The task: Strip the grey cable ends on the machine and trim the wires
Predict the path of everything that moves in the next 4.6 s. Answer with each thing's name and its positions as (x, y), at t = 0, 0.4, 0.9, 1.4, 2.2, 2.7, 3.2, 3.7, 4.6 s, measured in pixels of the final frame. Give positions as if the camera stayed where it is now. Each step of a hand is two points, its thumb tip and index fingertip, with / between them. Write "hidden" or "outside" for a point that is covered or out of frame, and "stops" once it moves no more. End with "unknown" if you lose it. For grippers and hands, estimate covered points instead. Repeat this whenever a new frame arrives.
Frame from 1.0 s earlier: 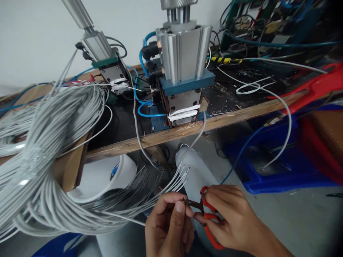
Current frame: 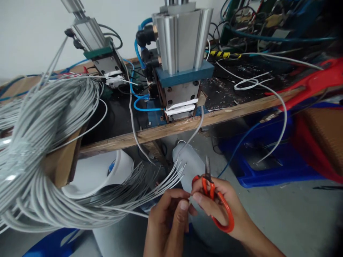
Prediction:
red-handled scissors: (212, 196) (215, 211) (206, 222) (207, 223) (209, 225) (208, 227) (207, 225) (209, 224) (211, 226)
single grey cable: (141, 215) (135, 209) (138, 209) (142, 209) (143, 208) (144, 206) stops
left hand: (189, 196)/(191, 201) (179, 195)/(184, 198) (180, 199)/(187, 200) (181, 201)/(188, 202) (178, 201)/(189, 204) (177, 203)/(188, 202) (182, 201)/(191, 203) (182, 203)/(190, 199) (178, 206)/(190, 200)
right hand: (190, 194)/(198, 204) (205, 212)/(213, 219) (194, 224)/(211, 231) (193, 219)/(214, 231) (194, 219)/(214, 238) (193, 220)/(214, 239) (192, 219)/(217, 236) (194, 219)/(219, 235) (194, 219)/(216, 235)

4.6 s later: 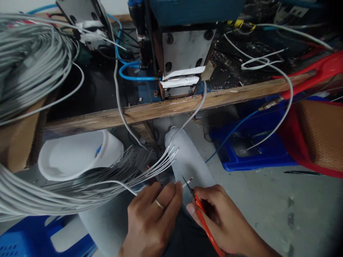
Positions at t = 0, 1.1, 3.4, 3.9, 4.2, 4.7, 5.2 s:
red-handled scissors: (200, 208) (271, 158) (232, 46) (297, 55) (220, 197) (206, 208) (206, 212)
single grey cable: (130, 189) (122, 191) hidden hidden hidden (123, 197) (126, 197)
right hand: (184, 202)/(204, 215) (245, 148)/(251, 158) (235, 38)/(239, 55) (267, 30)/(268, 50) (229, 221)/(221, 198) (199, 209)/(209, 210) (197, 211)/(207, 213)

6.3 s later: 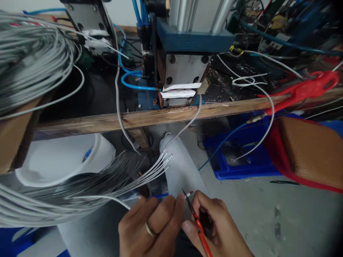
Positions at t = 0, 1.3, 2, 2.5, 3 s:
red-handled scissors: (199, 225) (221, 86) stops
single grey cable: (123, 203) hidden (118, 216) (119, 220) (123, 224)
right hand: (185, 221)/(199, 226) (216, 130)/(210, 126) outside/(207, 254) (204, 253)/outside outside

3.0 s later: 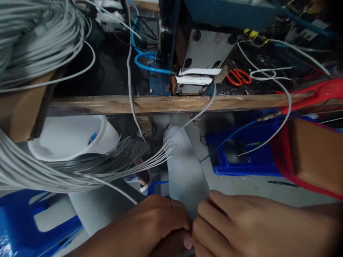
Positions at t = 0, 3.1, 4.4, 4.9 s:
red-handled scissors: (238, 76) (238, 76) (238, 76) (243, 71)
single grey cable: (130, 198) (109, 202) hidden hidden
left hand: (191, 231)/(188, 251) (163, 219)/(169, 222) unknown

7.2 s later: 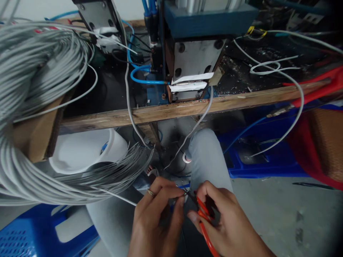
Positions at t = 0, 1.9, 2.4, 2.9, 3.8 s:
red-handled scissors: (203, 213) (247, 73) stops
single grey cable: (129, 201) (124, 201) (129, 196) (117, 194) outside
left hand: (177, 195)/(187, 200) (191, 167)/(187, 167) (192, 165)/(192, 169) (178, 178)/(185, 182) outside
right hand: (193, 208)/(202, 209) (197, 184)/(189, 184) (193, 171)/(181, 179) (187, 182)/(186, 201) outside

